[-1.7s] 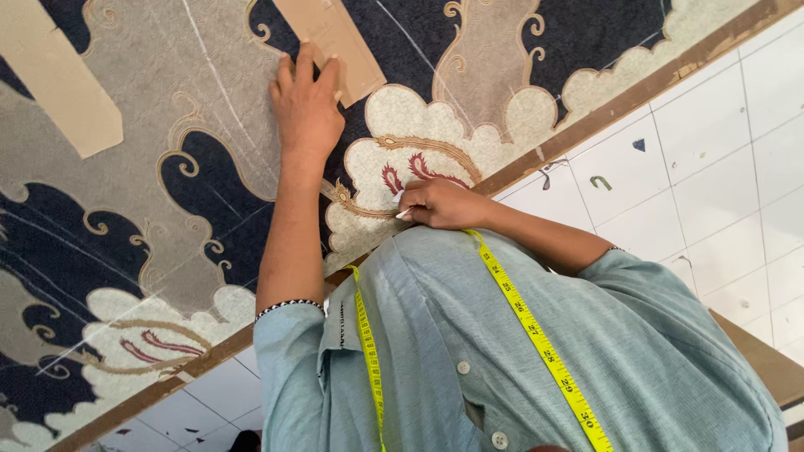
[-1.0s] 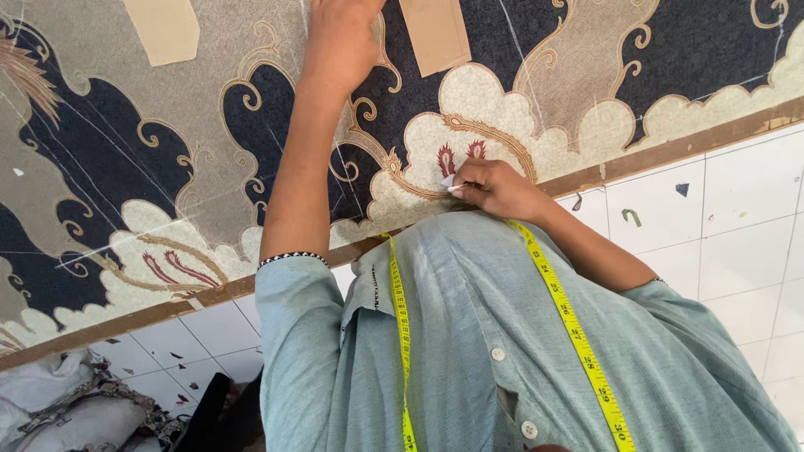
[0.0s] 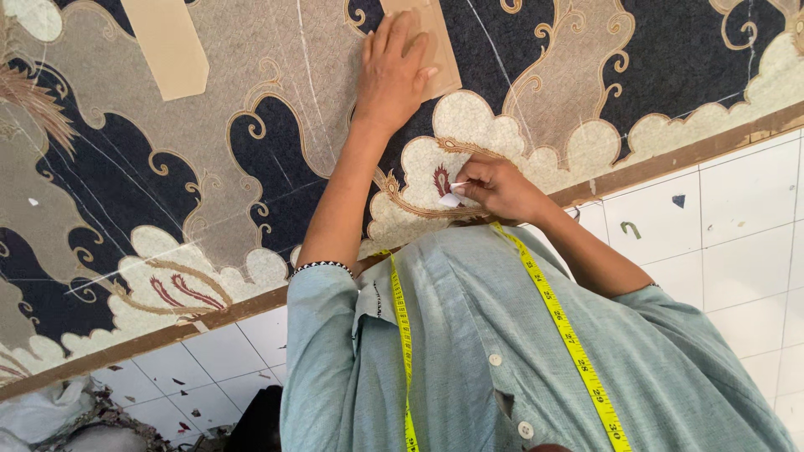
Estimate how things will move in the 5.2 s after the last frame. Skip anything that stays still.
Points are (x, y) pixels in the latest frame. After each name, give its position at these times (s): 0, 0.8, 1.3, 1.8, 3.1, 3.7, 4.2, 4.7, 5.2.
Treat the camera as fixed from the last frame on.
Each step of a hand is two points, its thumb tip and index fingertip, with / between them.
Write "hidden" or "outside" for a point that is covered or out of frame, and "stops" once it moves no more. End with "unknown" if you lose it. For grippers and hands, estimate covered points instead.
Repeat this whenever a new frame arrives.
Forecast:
white tailor's chalk: (459, 187) (512, 72) outside hidden outside outside outside outside outside
left hand: (432, 72)/(426, 36) (440, 87)/(434, 39) (452, 82)/(432, 5) (461, 83)/(443, 1) (464, 77)/outside stops
right hand: (458, 192)/(460, 188) (513, 77)/(513, 65) outside outside outside outside outside unknown

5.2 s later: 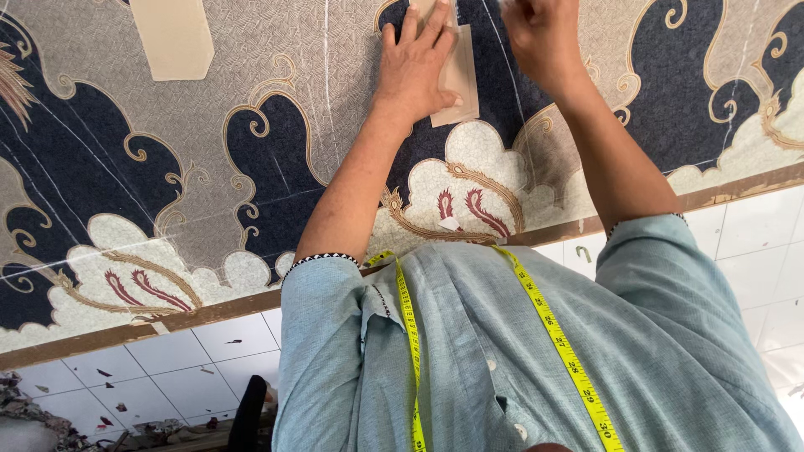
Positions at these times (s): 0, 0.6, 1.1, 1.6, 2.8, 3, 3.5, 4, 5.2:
long cardboard template with clipped corners: (173, 33) (173, 33) (173, 33) (173, 33) (173, 33) (173, 33) outside outside (125, 60)
white tailor's chalk: (505, 4) (530, 144) (520, 165) (519, 155) (500, 119) (497, 115) (494, 112) (472, 113) hidden
white tailor's chalk: (450, 223) (450, 223) hidden hidden (270, 137) stops
left hand: (454, 103)/(451, 30) (433, 152)/(432, 134) (441, 220)/(446, 212) (430, 198)/(428, 198) (270, 113)/(264, 114) (238, 82)/(213, 71) (198, 39)/(138, 18) (170, 40)/(114, 17) (424, 96)/(422, 61)
right hand: (514, 7)/(513, 12) (527, 147)/(533, 146) (517, 170)/(516, 161) (518, 162)/(515, 155) (499, 122)/(495, 116) (496, 118)/(493, 113) (491, 113)/(488, 110) (471, 119)/(465, 108) (483, 247)/(483, 240)

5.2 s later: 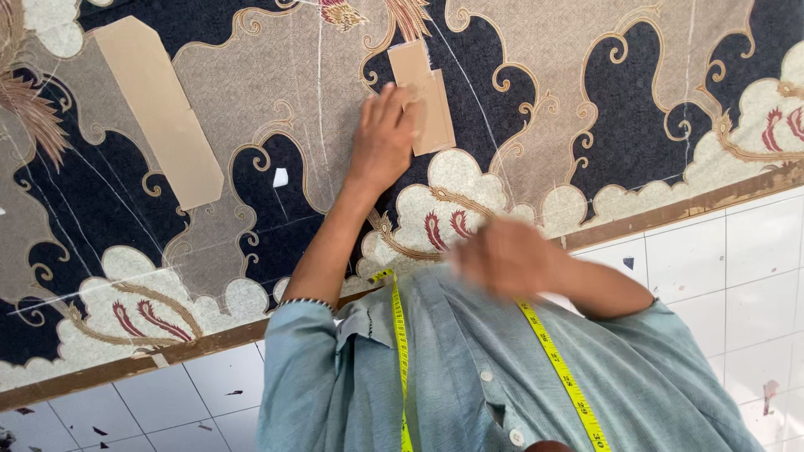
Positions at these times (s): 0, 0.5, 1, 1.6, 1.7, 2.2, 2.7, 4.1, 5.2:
white tailor's chalk: hidden (442, 71) (435, 68) (460, 71) (455, 75) (447, 74) hidden (455, 150) (420, 155)
left hand: (415, 131)/(411, 101) (438, 125)/(434, 92) (438, 126)/(438, 92) (439, 125)/(437, 89) (438, 126)/(437, 89) (436, 134)/(439, 88) (441, 135)/(438, 92) (426, 147)/(437, 94) (432, 146)/(436, 103)
right hand: (474, 260)/(473, 253) (450, 71)/(448, 64) (451, 70)/(437, 64) (466, 72)/(465, 65) (461, 77)/(459, 70) (448, 79)/(452, 82) (465, 159)/(467, 162) (471, 147)/(461, 150) (435, 154)/(428, 150)

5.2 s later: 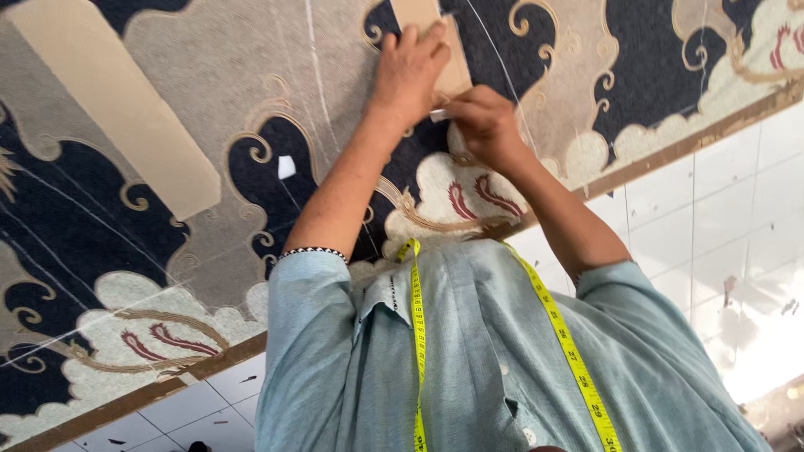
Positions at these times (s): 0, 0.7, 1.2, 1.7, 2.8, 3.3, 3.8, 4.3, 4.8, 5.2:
small notched cardboard template: (436, 44) (436, 44) (436, 44) (436, 44) (436, 44) (436, 44) (432, 70) (438, 77) (416, 233) (424, 235)
white tailor's chalk: (438, 114) (402, 14) outside (418, 33) (400, 44) (405, 62) (451, 149) (489, 220) (464, 227) hidden
left hand: (441, 100)/(443, 50) (436, 93)/(437, 68) (431, 95)/(429, 55) (426, 93)/(418, 76) outside outside (428, 33)/outside (404, 34)/outside (376, 197)/(377, 188) (375, 213)/(362, 186)
right hand: (454, 111)/(447, 107) (407, 16)/(410, 14) outside (420, 32)/(422, 29) (406, 48)/(402, 41) (415, 67)/(416, 67) (468, 159)/(470, 157) (493, 224)/(493, 220) (465, 230)/(468, 226) (443, 259)/(441, 243)

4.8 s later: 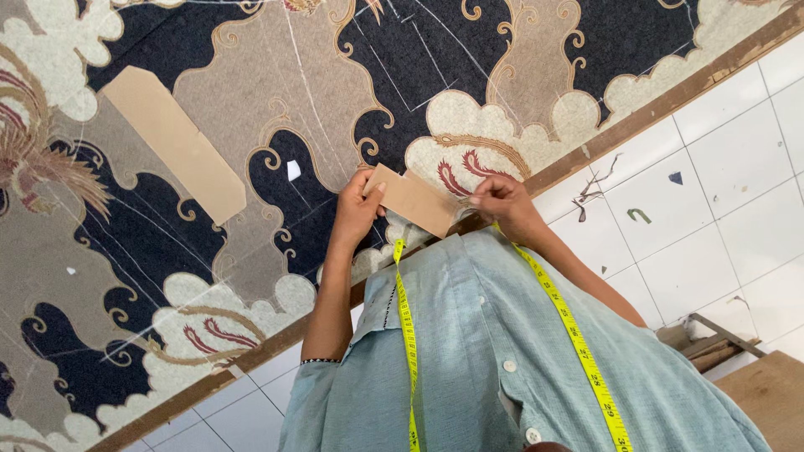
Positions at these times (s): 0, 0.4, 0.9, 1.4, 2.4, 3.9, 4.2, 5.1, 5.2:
small notched cardboard template: (412, 201) (423, 201) (469, 197) (434, 189) (376, 108) (410, 191) (395, 211) (375, 229) (375, 227)
left hand: (384, 184)/(385, 176) (384, 198)/(371, 175) (415, 208)/(382, 189) (415, 216)/(418, 220) (412, 227)/(406, 217) (412, 232)/(413, 235) (408, 242)/(408, 247) (390, 245)/(392, 249) (390, 245)/(392, 248)
right hand: (473, 204)/(477, 200) (448, 229)/(444, 213) (477, 204)/(473, 199) (446, 201)/(446, 198) (412, 72)/(412, 73) (438, 220)/(434, 213) (433, 232)/(425, 226) (425, 235)/(411, 228) (424, 234)/(411, 226)

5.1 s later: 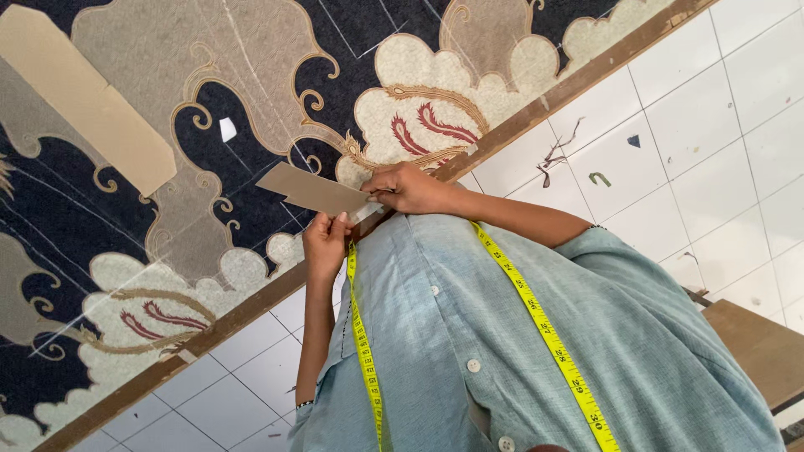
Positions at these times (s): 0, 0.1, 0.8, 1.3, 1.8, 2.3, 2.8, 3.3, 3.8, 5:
small notched cardboard template: (314, 192) (312, 189) (314, 192) (316, 176) (325, 140) (326, 76) (317, 75) (312, 79) stops
left hand: (344, 214)/(347, 218) (344, 214)/(347, 217) (344, 211)/(345, 215) (345, 206)/(346, 213) (348, 194)/(346, 193) (350, 193)/(347, 184) (350, 195)/(347, 183) (332, 179)/(327, 166) (320, 139)/(305, 115) (323, 135)/(310, 109)
right hand: (378, 201)/(363, 193) (377, 199)/(362, 191) (377, 200)/(362, 192) (372, 192)/(366, 184) (374, 167)/(369, 157) (368, 109)/(365, 95) (362, 104)/(357, 88) (358, 104)/(353, 92) (351, 107)/(350, 104) (361, 106)/(347, 94)

